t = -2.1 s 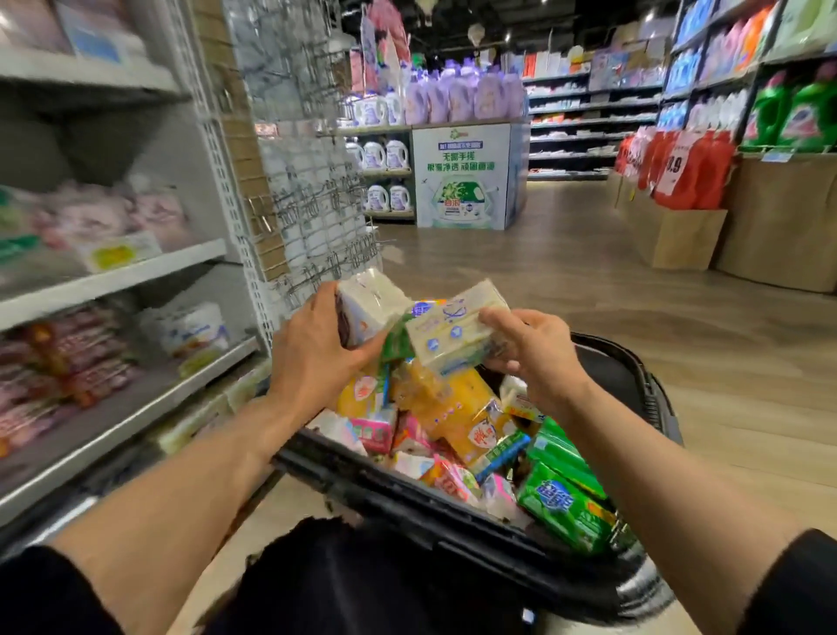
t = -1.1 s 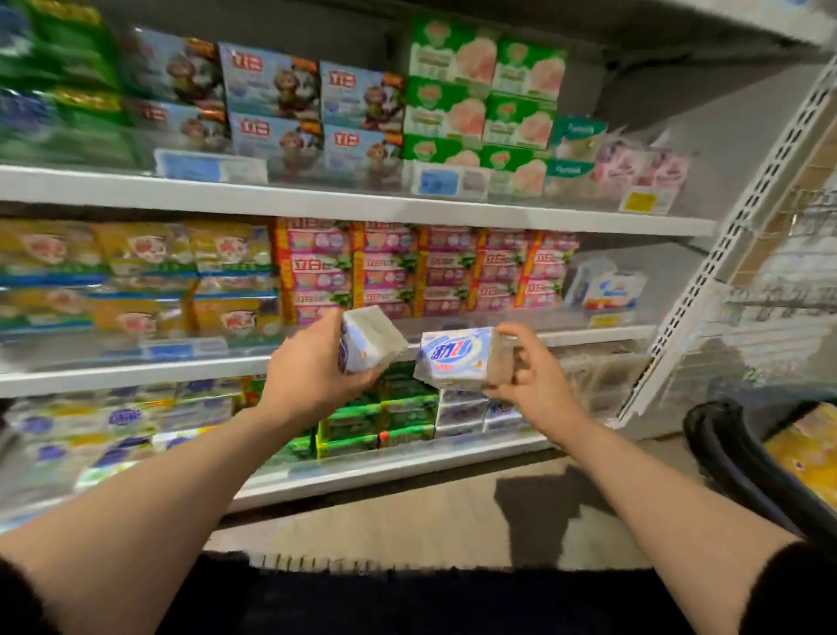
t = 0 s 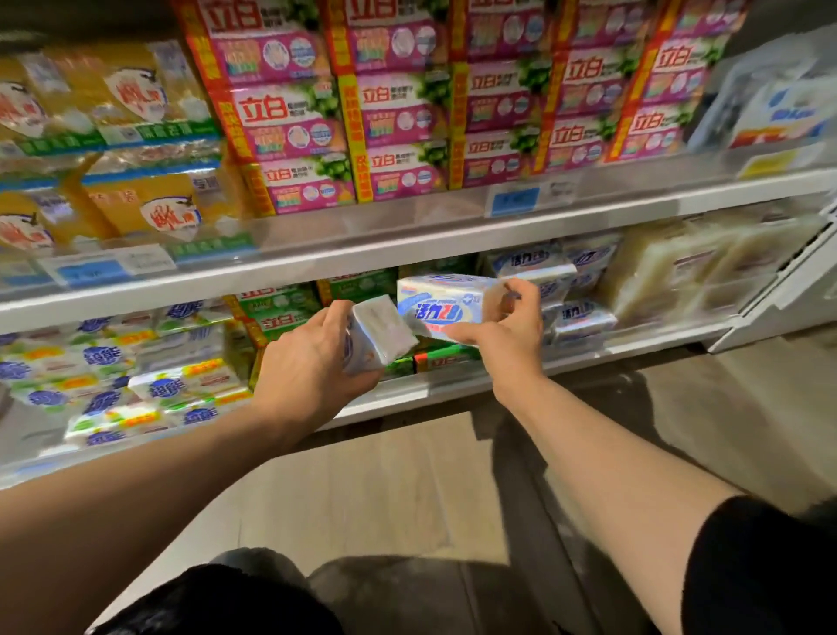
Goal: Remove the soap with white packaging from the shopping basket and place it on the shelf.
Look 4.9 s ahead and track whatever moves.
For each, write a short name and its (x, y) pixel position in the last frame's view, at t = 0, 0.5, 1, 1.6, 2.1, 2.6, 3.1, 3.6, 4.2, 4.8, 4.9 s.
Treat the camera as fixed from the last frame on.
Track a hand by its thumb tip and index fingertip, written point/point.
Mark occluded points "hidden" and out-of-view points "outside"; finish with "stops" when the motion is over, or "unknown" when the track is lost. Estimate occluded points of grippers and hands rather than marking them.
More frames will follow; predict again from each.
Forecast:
white soap bar with blue and red logo: (449, 305) (653, 311) (618, 311) (612, 305) (616, 300) (600, 302) (618, 302) (645, 301) stops
white soap bar with blue and red logo: (378, 334) (519, 311) (542, 322) (529, 332) (521, 324) (545, 323) (586, 296) (649, 298) (608, 275) stops
left hand: (384, 362)/(354, 321) (521, 341)/(505, 280) (544, 350)/(529, 292) (529, 362)/(513, 306) (526, 354)/(505, 298) (557, 353)/(529, 294) (608, 331)/(582, 259) (525, 336)/(532, 263) (512, 329)/(533, 261) (505, 331)/(532, 261) (505, 332)/(532, 262)
right hand: (448, 326)/(494, 282) (645, 338)/(696, 298) (612, 331)/(637, 320) (606, 303)/(620, 303) (608, 292)/(624, 306) (620, 290)/(615, 313) (581, 317)/(588, 291) (654, 313)/(694, 295) (622, 276)/(638, 277) (582, 294)/(596, 295) (581, 294)/(596, 294)

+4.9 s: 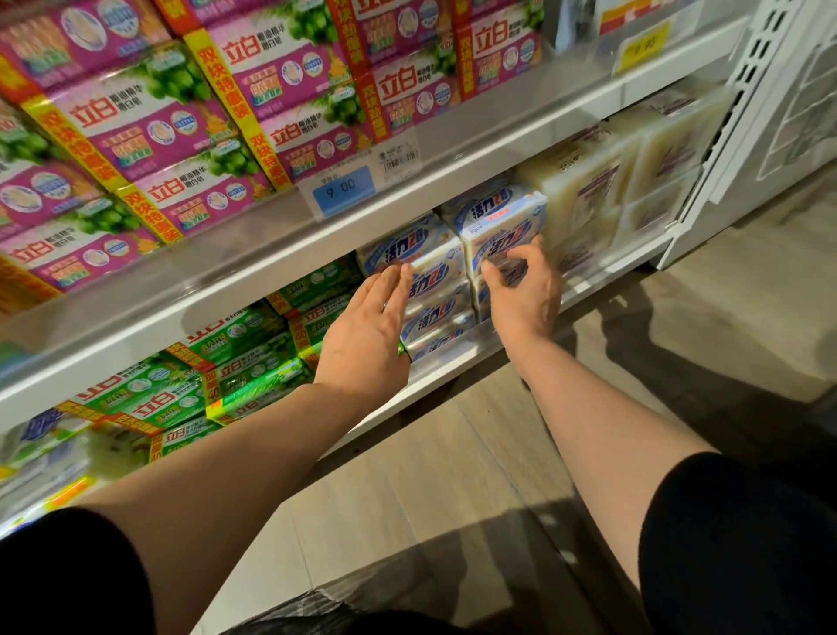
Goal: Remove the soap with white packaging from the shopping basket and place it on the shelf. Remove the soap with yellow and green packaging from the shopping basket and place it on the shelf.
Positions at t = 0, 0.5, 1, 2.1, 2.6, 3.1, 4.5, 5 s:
left hand: (405, 339)/(405, 251) (434, 361)/(430, 277) unknown
right hand: (484, 264)/(502, 257) (511, 227)/(530, 211) unknown

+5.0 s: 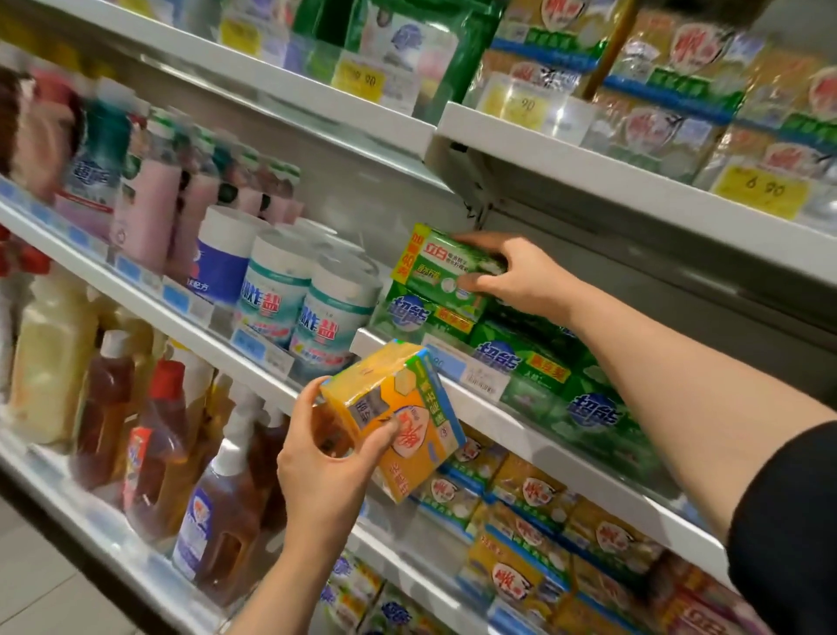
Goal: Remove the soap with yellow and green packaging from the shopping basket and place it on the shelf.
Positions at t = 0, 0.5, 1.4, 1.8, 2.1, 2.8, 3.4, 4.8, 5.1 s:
green soap pack with yellow stripe: (447, 271) (538, 314) (545, 313) (743, 450) outside outside outside outside outside
yellow soap pack with blue edge: (395, 418) (431, 430) (457, 456) (610, 609) outside outside outside (549, 623) (493, 564)
left hand: (402, 422)/(342, 377) (443, 438)/(370, 390) (463, 460)/(396, 406) outside/(517, 534) outside outside outside outside/(517, 587) (533, 603)/(468, 487)
right hand: (457, 282)/(450, 238) (550, 320)/(545, 281) (557, 337)/(562, 280) (776, 517)/(789, 428) outside outside outside outside/(560, 594) (495, 632)/(510, 537)

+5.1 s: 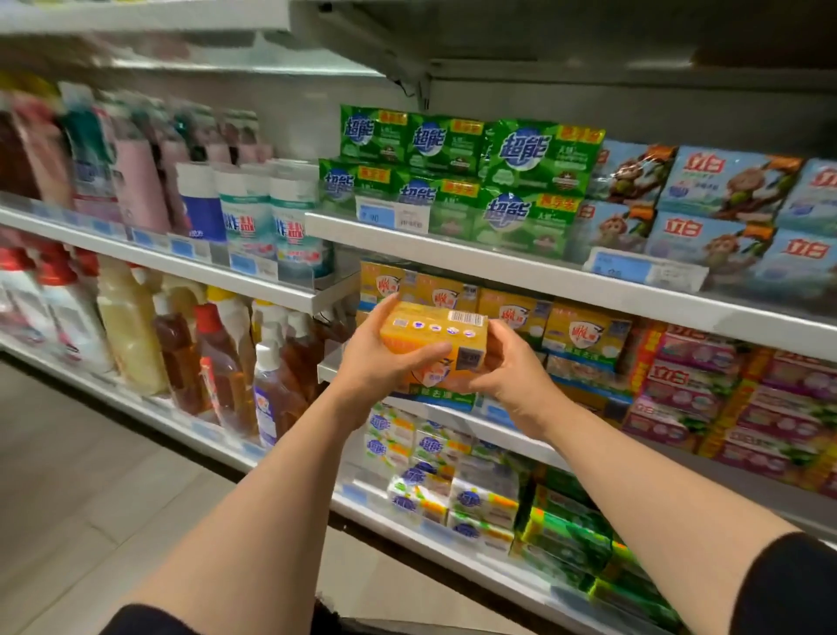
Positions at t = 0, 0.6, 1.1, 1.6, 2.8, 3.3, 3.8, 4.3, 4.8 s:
yellow soap pack with blue edge: (434, 347) (408, 322) (408, 302) (422, 321) (428, 330) (427, 341) (433, 340) stops
left hand: (446, 349)/(410, 303) (412, 304)/(395, 309) (415, 298)/(388, 289) (421, 302)/(418, 305) (415, 304)/(405, 319) (420, 327)/(422, 319) (468, 379)/(464, 323) (471, 375)/(466, 324) (484, 387)/(469, 349)
right hand: (445, 392)/(457, 334) (484, 374)/(503, 337) (459, 367)/(483, 329) (497, 376)/(492, 338) (501, 376)/(503, 365) (501, 376)/(502, 366) (514, 398)/(524, 356) (528, 398)/(526, 366) (571, 432)/(577, 378)

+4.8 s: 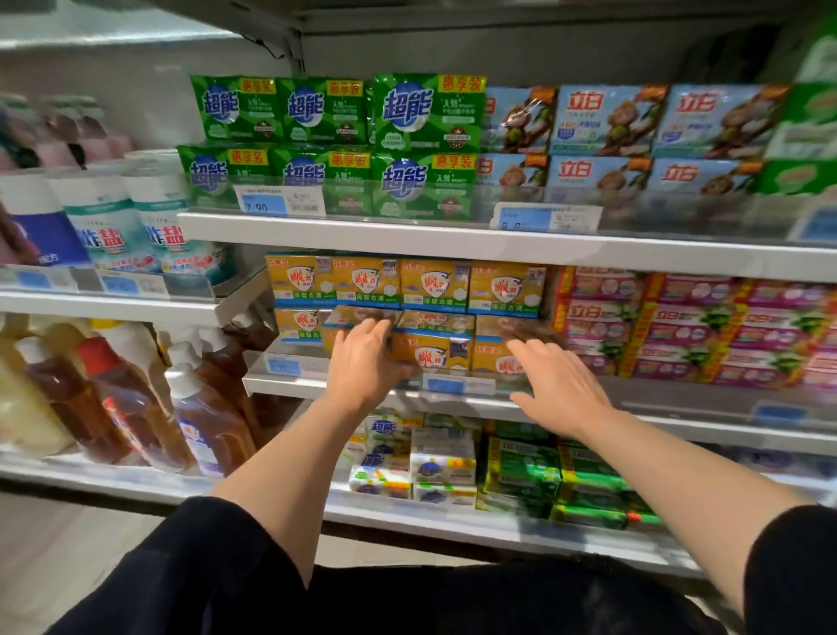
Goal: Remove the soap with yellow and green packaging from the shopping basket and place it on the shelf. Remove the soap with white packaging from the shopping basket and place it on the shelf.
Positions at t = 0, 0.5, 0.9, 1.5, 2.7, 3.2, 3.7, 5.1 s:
white soap pack with blue logo and orange label: hidden hidden hidden hidden outside hidden outside (289, 469)
white soap pack with blue logo and orange label: hidden outside outside outside outside hidden outside (375, 454)
left hand: (420, 363)/(398, 327) outside unknown
right hand: (508, 387)/(505, 334) outside unknown

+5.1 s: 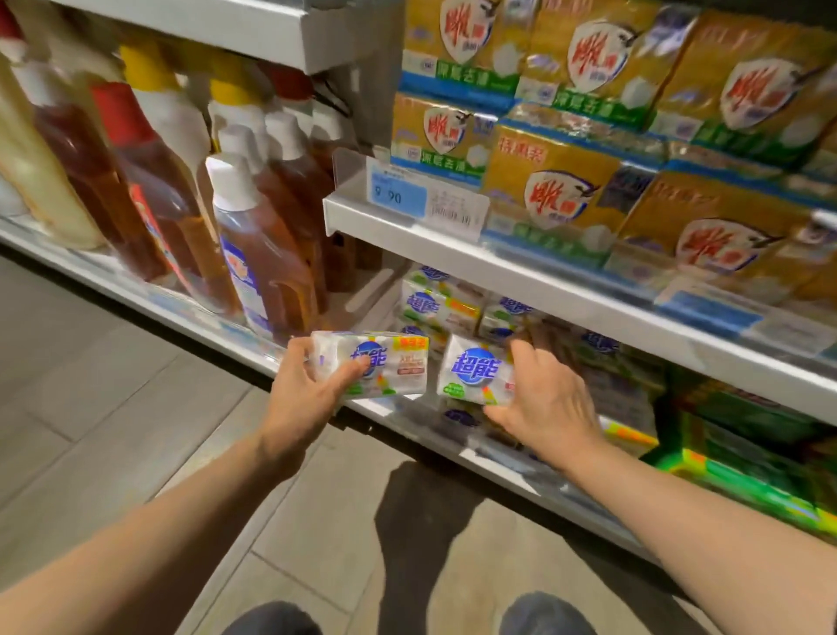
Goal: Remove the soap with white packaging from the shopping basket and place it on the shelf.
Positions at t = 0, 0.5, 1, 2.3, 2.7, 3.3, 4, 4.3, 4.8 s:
white soap pack with blue logo and orange label: (371, 363) (386, 361) (404, 362) (409, 356) (401, 357) (403, 361) (398, 396) outside hidden
white soap pack with blue logo and orange label: (481, 372) (495, 375) (493, 374) (491, 376) (492, 380) (492, 374) (517, 401) (517, 401) hidden
left hand: (370, 357)/(341, 344) (383, 358)/(358, 337) (391, 339)/(373, 341) (386, 382)/(402, 326) (384, 363)/(381, 323) (374, 381)/(401, 334) (438, 420)/(448, 379) unknown
right hand: (479, 400)/(505, 350) (487, 406)/(521, 368) (485, 408)/(525, 381) (485, 413)/(531, 368) (499, 433)/(532, 389) (492, 410)/(536, 373) (616, 531)/(630, 427) unknown

